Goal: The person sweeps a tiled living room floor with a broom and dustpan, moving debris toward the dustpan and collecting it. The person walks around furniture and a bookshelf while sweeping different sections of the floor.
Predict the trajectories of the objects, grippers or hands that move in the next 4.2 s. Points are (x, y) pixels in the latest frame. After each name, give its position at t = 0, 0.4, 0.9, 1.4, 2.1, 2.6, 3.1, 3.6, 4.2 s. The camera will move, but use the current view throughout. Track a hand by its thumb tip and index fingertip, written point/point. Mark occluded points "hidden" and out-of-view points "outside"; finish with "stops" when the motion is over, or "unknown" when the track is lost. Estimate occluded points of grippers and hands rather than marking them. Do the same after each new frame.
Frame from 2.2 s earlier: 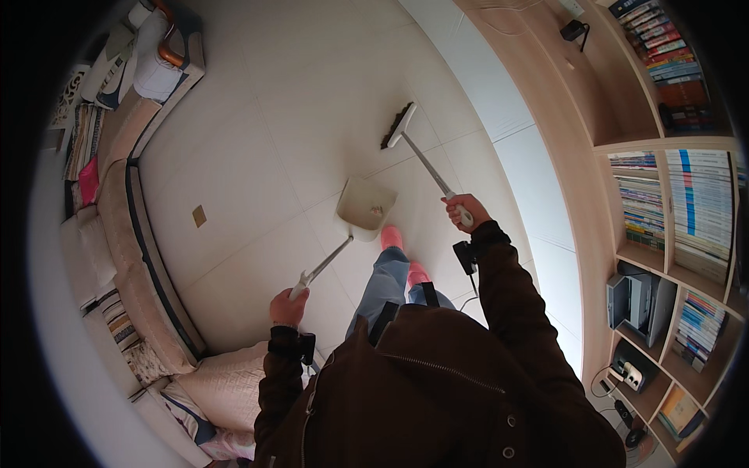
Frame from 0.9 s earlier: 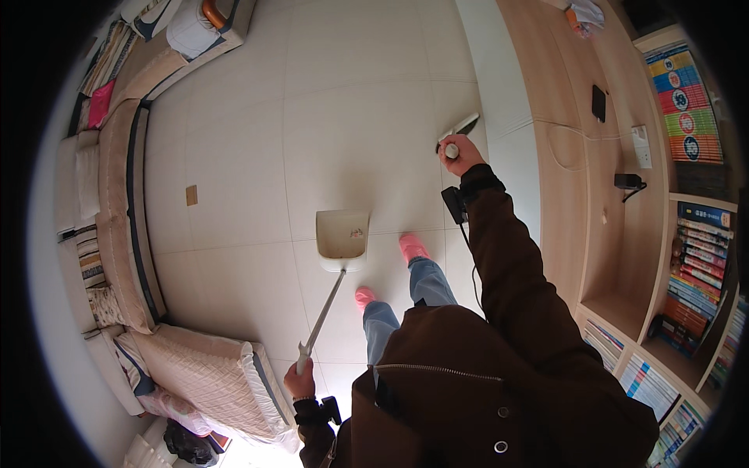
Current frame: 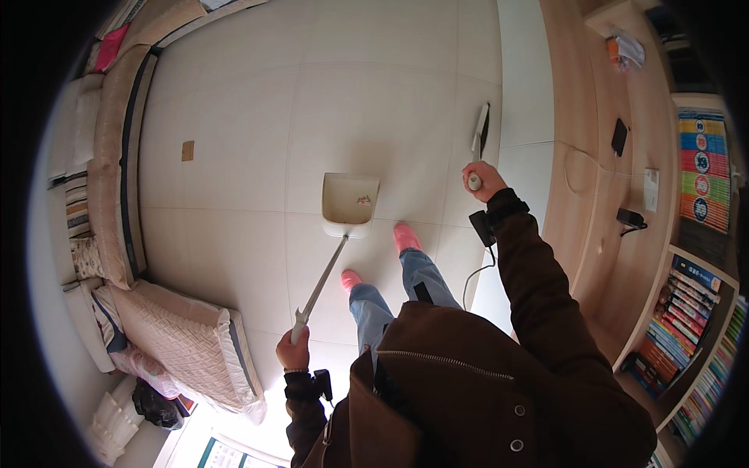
white long-handled broom: (479, 147) (507, 183) (432, 142) (418, 257) (404, 258) (415, 176) (426, 167) (341, 275) (290, 178)
cream long-handled dustpan: (350, 204) (350, 197) (336, 215) (303, 265) (303, 340) (323, 310) (318, 307) (325, 323) (329, 327)
left hand: (305, 329)/(298, 330) (309, 313)/(302, 314) (310, 333)/(305, 337) (302, 379)/(307, 380) (345, 416)/(348, 417) (353, 400)/(362, 403) (356, 396)/(365, 396) (374, 394)/(380, 394) (376, 379)/(384, 379)
right hand: (470, 184)/(472, 180) (522, 234)/(519, 233) (453, 178)/(452, 179) (487, 291)/(487, 297) (463, 242)/(463, 241) (477, 207)/(478, 205) (485, 183)/(489, 184) (406, 252)/(404, 251) (318, 143)/(322, 144)

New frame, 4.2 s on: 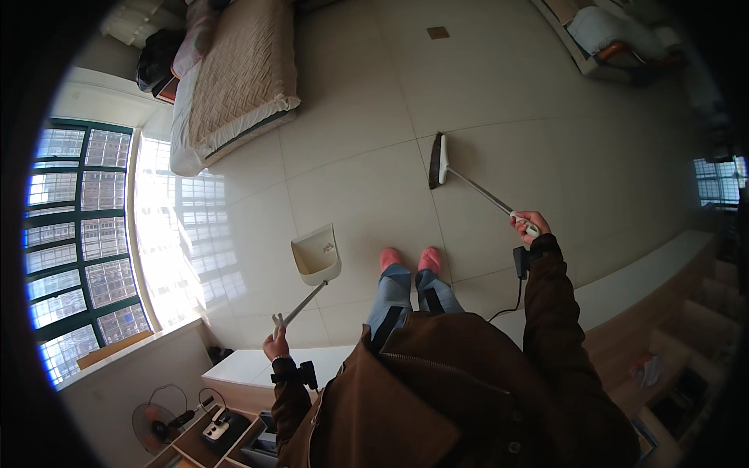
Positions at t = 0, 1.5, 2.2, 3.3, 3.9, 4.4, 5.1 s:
white long-handled broom: (475, 187) (318, 186) (516, 119) (264, 122) (363, 91) (295, 82) (475, 52)
cream long-handled dustpan: (316, 255) (292, 236) (310, 157) (274, 164) (276, 145) (289, 140) (317, 93)
left hand: (280, 325)/(281, 332) (252, 310)/(251, 318) (244, 246)/(245, 255) (227, 247)/(225, 259) (229, 217)/(227, 230) (231, 210)/(229, 223) (255, 154)/(250, 168)
right hand: (517, 213)/(515, 216) (343, 195)/(346, 196) (523, 151)/(526, 154) (282, 128)/(285, 128) (403, 104)/(406, 109) (321, 93)/(323, 95) (492, 76)/(494, 79)

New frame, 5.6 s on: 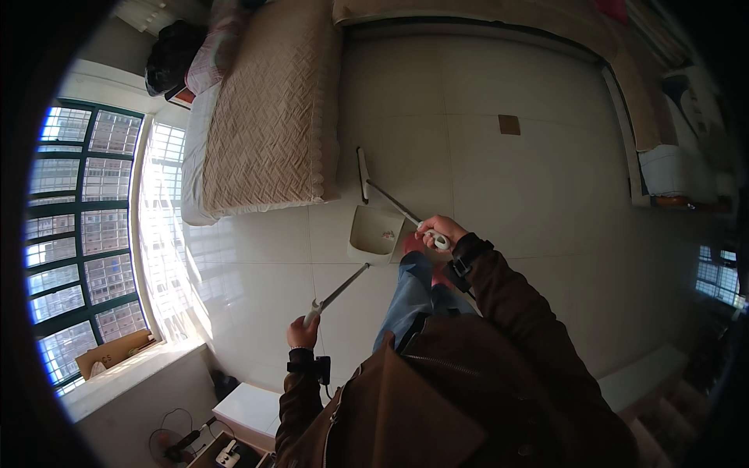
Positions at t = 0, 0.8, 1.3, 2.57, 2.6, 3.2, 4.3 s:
white long-handled broom: (390, 199) (530, 210) (455, 161) (469, 64) (460, 63) (376, 56) (364, 32)
cream long-handled dustpan: (376, 233) (364, 199) (363, 195) (389, 131) (389, 130) (370, 129) (379, 77)
left hand: (317, 316)/(310, 323) (307, 268)/(300, 272) (311, 270)/(305, 276) (362, 215)/(354, 229) (362, 214)/(354, 228) (351, 201)/(343, 214) (342, 131)/(333, 142)
right hand: (421, 229)/(421, 232) (554, 242)/(553, 245) (501, 216)/(496, 217) (510, 86)/(510, 88) (505, 83)/(504, 86) (406, 52)/(408, 55) (383, 37)/(386, 38)

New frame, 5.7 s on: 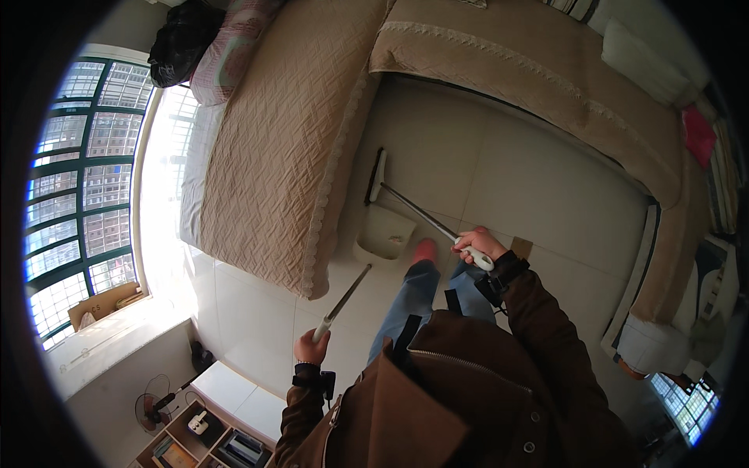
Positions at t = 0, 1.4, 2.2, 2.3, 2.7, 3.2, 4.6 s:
white long-handled broom: (415, 209) (550, 233) (595, 308) (592, 294) (582, 344) (610, 264) (619, 345)
cream long-handled dustpan: (384, 235) (463, 218) (551, 217) (552, 216) (554, 205) (552, 192) (628, 236)
left hand: (328, 333)/(321, 331) (367, 270)/(354, 263) (471, 219)/(457, 208) (475, 214)/(460, 203) (486, 184)/(471, 174) (480, 172)/(465, 162) (611, 198)/(602, 182)
right hand: (462, 244)/(459, 245) (558, 282)/(556, 281) (573, 359)/(572, 354) (576, 350)/(573, 342) (564, 373)/(562, 376) (589, 327)/(584, 319) (603, 379)/(601, 375)

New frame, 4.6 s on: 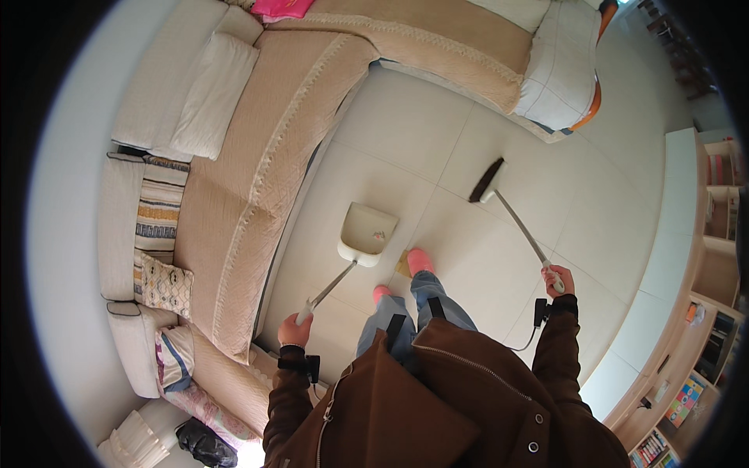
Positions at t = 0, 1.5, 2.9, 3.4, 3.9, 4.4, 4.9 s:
white long-handled broom: (517, 222) (399, 71) (573, 228) (595, 209) (611, 202) (605, 296) (576, 302)
cream long-handled dustpan: (367, 234) (372, 129) (479, 169) (524, 177) (544, 178) (578, 191) (593, 186)
left hand: (310, 315)/(300, 315) (275, 189)/(269, 190) (390, 177)/(375, 176) (434, 169)/(421, 168) (474, 165)/(461, 159) (531, 146)/(520, 139) (557, 118)/(548, 112)
right hand: (547, 263)/(542, 264) (420, 90)/(417, 93) (580, 272)/(578, 274) (598, 254)/(595, 255) (611, 225)/(610, 228) (585, 352)/(583, 352) (560, 301)/(560, 300)

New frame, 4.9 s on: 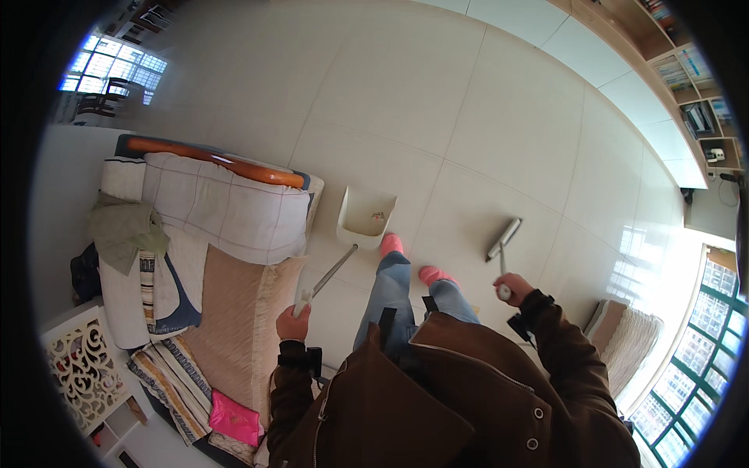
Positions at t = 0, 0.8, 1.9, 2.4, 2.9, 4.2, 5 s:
white long-handled broom: (502, 257) (429, 194) (504, 178) (467, 118) (441, 68) (400, 19) (532, 53)
cream long-handled dustpan: (365, 218) (331, 209) (335, 193) (369, 138) (384, 115) (369, 60) (391, 29)
left hand: (308, 306)/(301, 307) (287, 287)/(282, 289) (292, 264)/(283, 267) (323, 230)/(317, 239) (342, 193)/(332, 204) (318, 111)/(308, 120) (348, 68)/(338, 78)
right hand: (499, 290)/(498, 289) (454, 259)/(454, 259) (530, 239)/(531, 239) (461, 158)/(460, 155) (507, 116)/(502, 117) (433, 38)/(431, 41) (537, 65)/(536, 64)

